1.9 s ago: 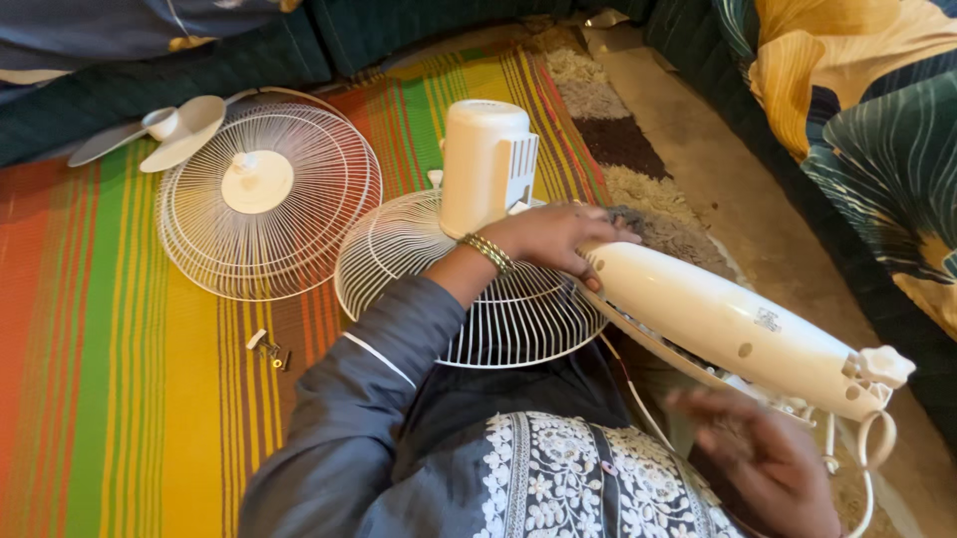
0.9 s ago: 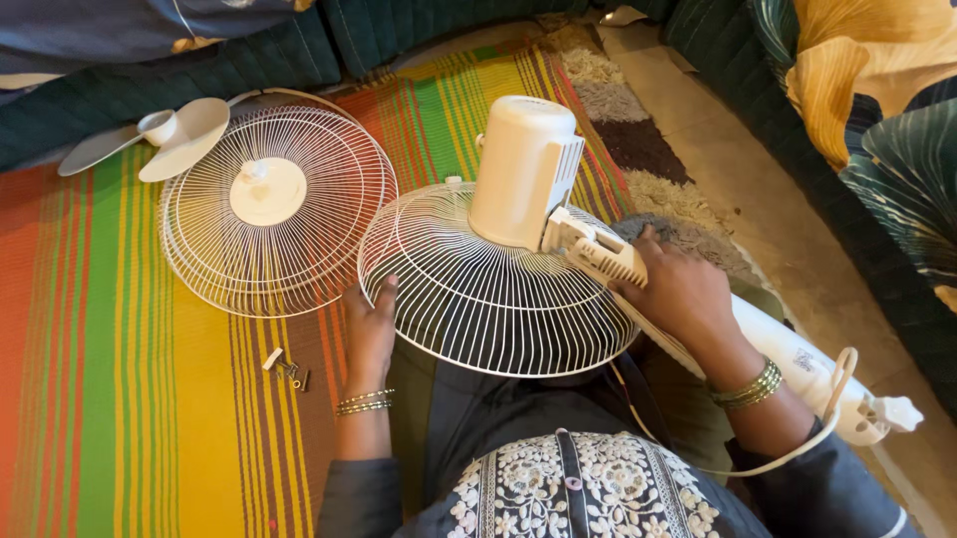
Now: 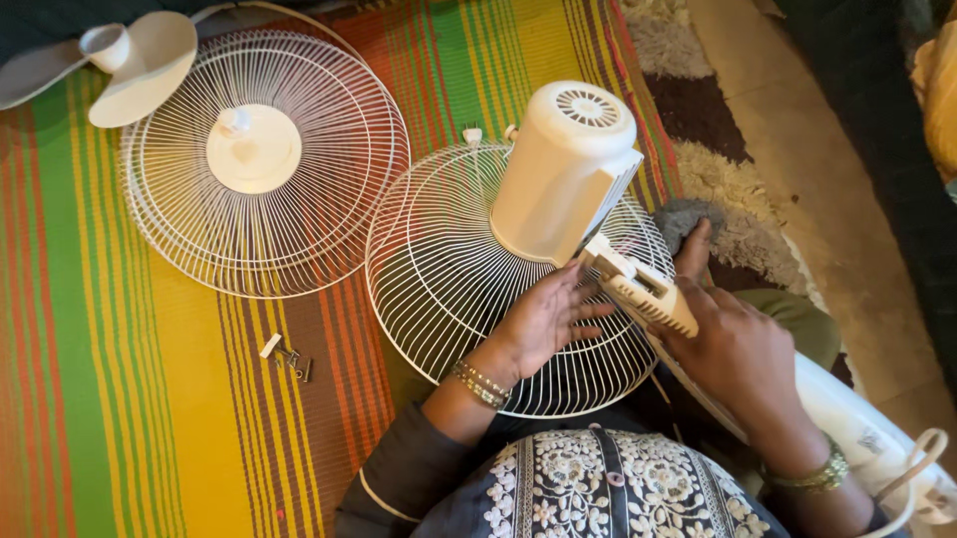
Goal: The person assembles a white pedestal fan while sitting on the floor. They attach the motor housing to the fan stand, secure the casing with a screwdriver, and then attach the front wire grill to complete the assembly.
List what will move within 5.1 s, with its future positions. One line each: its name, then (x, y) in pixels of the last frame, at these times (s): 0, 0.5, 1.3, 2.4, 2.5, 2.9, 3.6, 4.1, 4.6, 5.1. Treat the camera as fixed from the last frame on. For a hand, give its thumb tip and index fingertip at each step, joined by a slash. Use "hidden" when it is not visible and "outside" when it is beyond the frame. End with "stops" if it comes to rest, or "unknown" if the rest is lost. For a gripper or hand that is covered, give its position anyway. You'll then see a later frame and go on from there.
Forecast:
white fan body with motor and rear grill: (550, 212) (548, 212) (548, 210) (536, 203) (537, 205) (538, 204) (537, 207) (534, 199) stops
white fan stand cover shell: (792, 383) (782, 366) (782, 366) (751, 357) (752, 357) (747, 360) (738, 353) (733, 348) (724, 354) (720, 356)
right hand: (655, 330)/(681, 281) (653, 322)/(681, 293) (656, 332)/(682, 291) (639, 309)/(662, 262) (638, 310)/(660, 263) (635, 313)/(648, 256) (628, 309)/(640, 253) (624, 302)/(635, 249) (614, 300)/(629, 252) (612, 308)/(627, 254)

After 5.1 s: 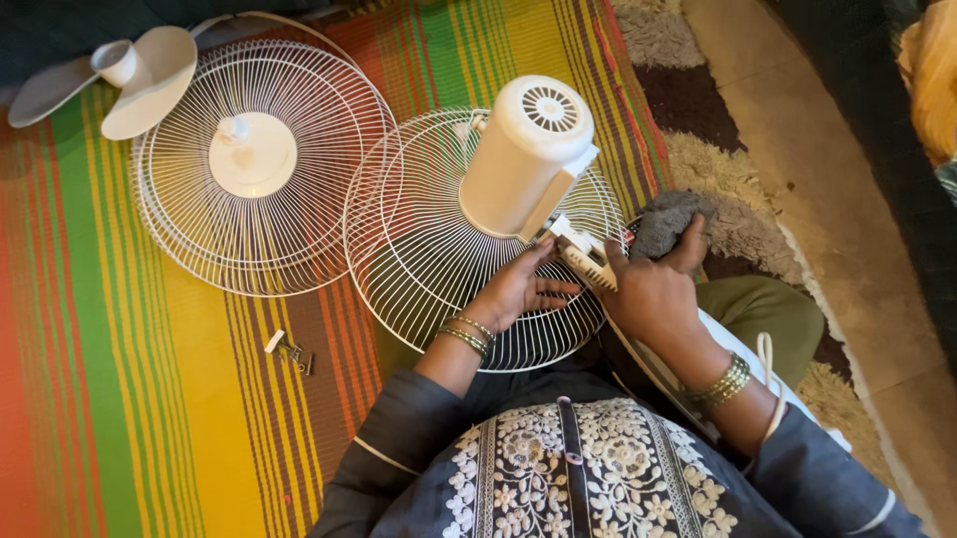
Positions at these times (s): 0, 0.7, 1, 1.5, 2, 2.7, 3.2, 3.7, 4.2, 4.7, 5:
white fan body with motor and rear grill: (516, 191) (503, 196) (502, 196) (504, 188) (501, 199) (500, 196) (503, 199) (507, 197) (507, 200) (504, 207) (496, 200)
white fan stand cover shell: (703, 336) (684, 353) (684, 354) (695, 344) (680, 352) (662, 343) (675, 348) (677, 345) (670, 357) (670, 372) (666, 363)
left hand: (547, 241)/(566, 247) (567, 262)/(556, 261) (569, 260)/(557, 261) (570, 255)/(558, 252) (570, 260)/(556, 262) (559, 275)/(556, 251) (559, 291)/(554, 252) (559, 285)/(557, 251) (567, 285)/(560, 260) (531, 275)/(535, 271) (500, 247)/(533, 271)
right hand: (597, 292)/(611, 240) (632, 294)/(636, 257) (696, 217)/(670, 197) (699, 214)/(674, 197) (658, 207)/(632, 210) (594, 253)/(583, 260) (593, 252)/(590, 262) (587, 250)/(579, 260) (592, 253)/(589, 265) (646, 274)/(595, 281) (690, 237)/(597, 265)

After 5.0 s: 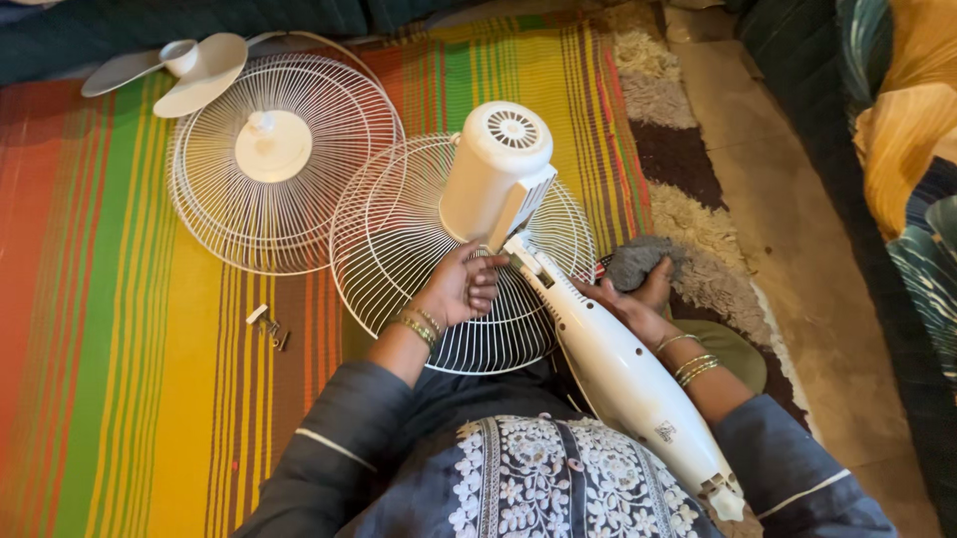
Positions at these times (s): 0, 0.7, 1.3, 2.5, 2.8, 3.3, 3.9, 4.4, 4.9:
white fan body with motor and rear grill: (489, 205) (492, 198) (493, 202) (491, 197) (488, 198) (482, 192) (484, 179) (484, 174) (457, 173)
white fan stand cover shell: (625, 380) (629, 384) (632, 379) (624, 377) (624, 381) (629, 382) (639, 383) (674, 372) (717, 292)
left hand: (479, 239)/(506, 265) (521, 304)/(552, 251) (536, 271)/(558, 271) (524, 287)/(556, 277) (523, 299)/(560, 268) (516, 299)/(542, 271) (511, 284)/(549, 272) (520, 281)/(568, 272) (514, 273)/(551, 254)
right hand: (659, 262)/(575, 280) (670, 260)/(579, 273) (575, 293)/(557, 287) (566, 279)/(560, 286) (567, 280)/(558, 283) (662, 306)/(646, 311) (608, 505)/(599, 485) (596, 417)/(606, 385) (641, 351)/(674, 318)

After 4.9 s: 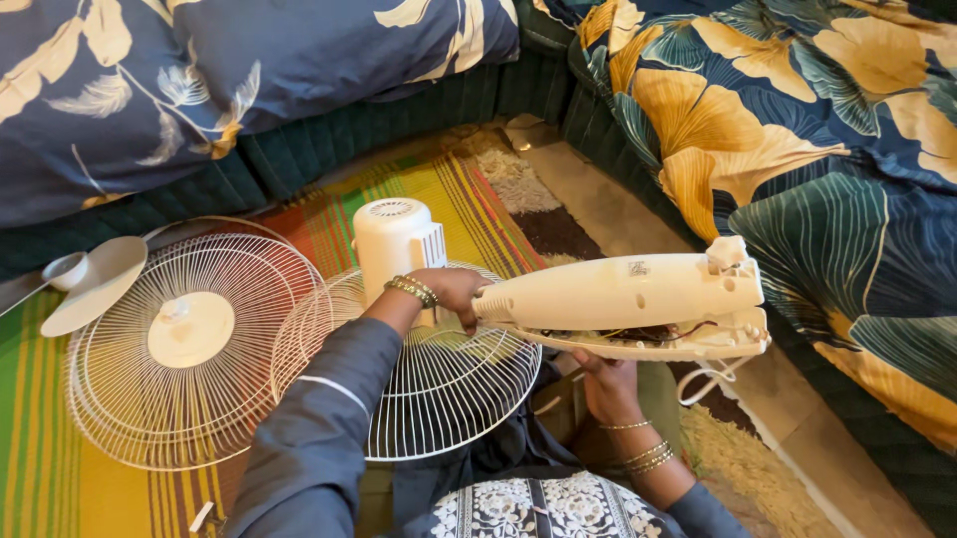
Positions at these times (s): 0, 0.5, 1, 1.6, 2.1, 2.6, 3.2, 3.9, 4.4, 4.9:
white fan body with motor and rear grill: (399, 269) (407, 265) (418, 280) (427, 263) (427, 259) (412, 265) (413, 271) (422, 282) (408, 273) (401, 234)
white fan stand cover shell: (616, 293) (612, 324) (612, 326) (600, 326) (600, 327) (584, 327) (594, 332) (615, 348) (615, 316) (620, 242)
left hand: (468, 335)/(492, 312) (470, 331)/(497, 309) (591, 370)/(623, 275) (620, 361)/(648, 286) (613, 364)/(639, 294) (606, 367)/(632, 298) (589, 371)/(580, 309) (475, 314)/(498, 321) (480, 290)/(493, 287) (474, 228)/(485, 227)
right hand: (584, 355)/(597, 323) (579, 370)/(585, 335) (568, 375)/(569, 340) (567, 367)/(571, 326) (585, 336)/(571, 306) (551, 368)/(571, 315) (578, 333)/(572, 297) (590, 384)/(591, 360) (578, 349)/(581, 326) (530, 279)/(534, 258)

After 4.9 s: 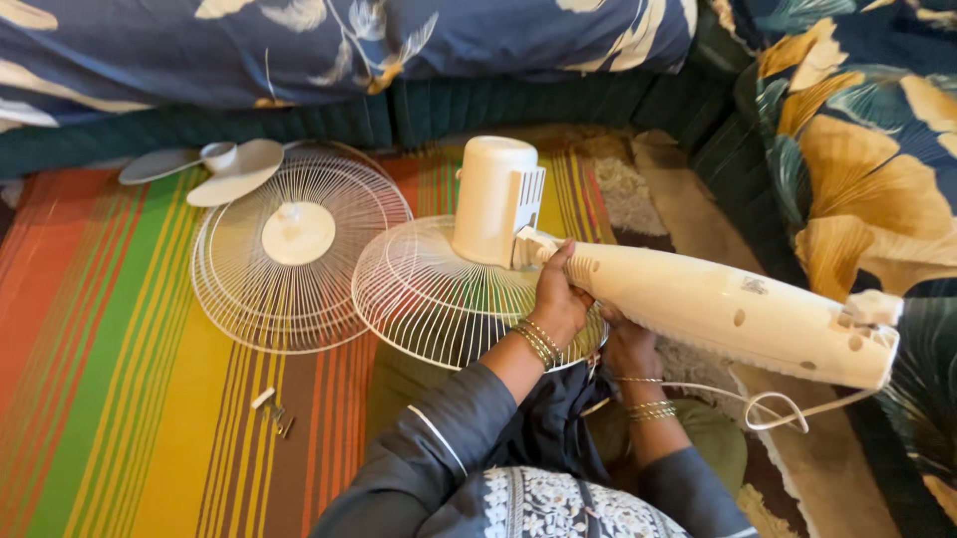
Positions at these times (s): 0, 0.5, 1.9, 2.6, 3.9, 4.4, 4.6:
white fan body with motor and rear grill: (493, 224) (503, 219) (519, 205) (573, 295) (562, 271) stops
white fan stand cover shell: (718, 309) (734, 239) (764, 194) (894, 326) (871, 309) (867, 297) (862, 291)
left hand: (568, 243)/(578, 245) (570, 222)/(596, 235) (498, 311)/(517, 287) (569, 447)/(605, 399) (677, 338)/(672, 311) (673, 335)/(670, 311) (672, 331)/(667, 310)
right hand: (603, 312)/(615, 293) (614, 261)/(635, 239) (648, 225)/(666, 202) (743, 333)/(764, 310) (690, 347)/(720, 331) (692, 354)/(708, 344) (690, 358)/(711, 347)

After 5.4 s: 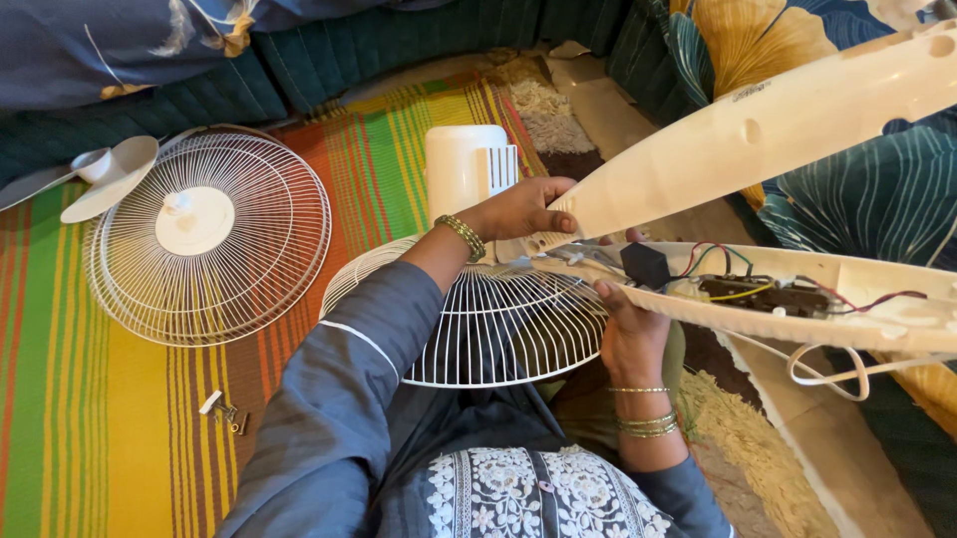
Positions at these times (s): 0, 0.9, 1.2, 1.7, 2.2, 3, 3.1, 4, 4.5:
white fan body with motor and rear grill: (468, 194) (463, 199) (462, 192) (458, 185) (455, 178) (444, 172) (443, 175) (450, 206) (459, 213)
white fan stand cover shell: (755, 130) (732, 218) (718, 170) (704, 139) (673, 127) (592, 109) (620, 114) (685, 332) (690, 354)
left hand: (576, 228)/(587, 212) (557, 265)/(573, 231) (556, 252)/(572, 220) (544, 246)/(565, 217) (524, 246)/(551, 216) (505, 243)/(542, 203) (508, 251)/(541, 214) (519, 302)/(546, 250) (523, 307)/(527, 270)
right hand: (594, 285)/(633, 236) (614, 280)/(631, 257) (585, 274)/(602, 256) (594, 276)/(622, 239) (598, 280)/(627, 240) (562, 284)/(601, 231) (565, 287)/(598, 241) (599, 302)/(609, 254) (571, 349)/(594, 300)

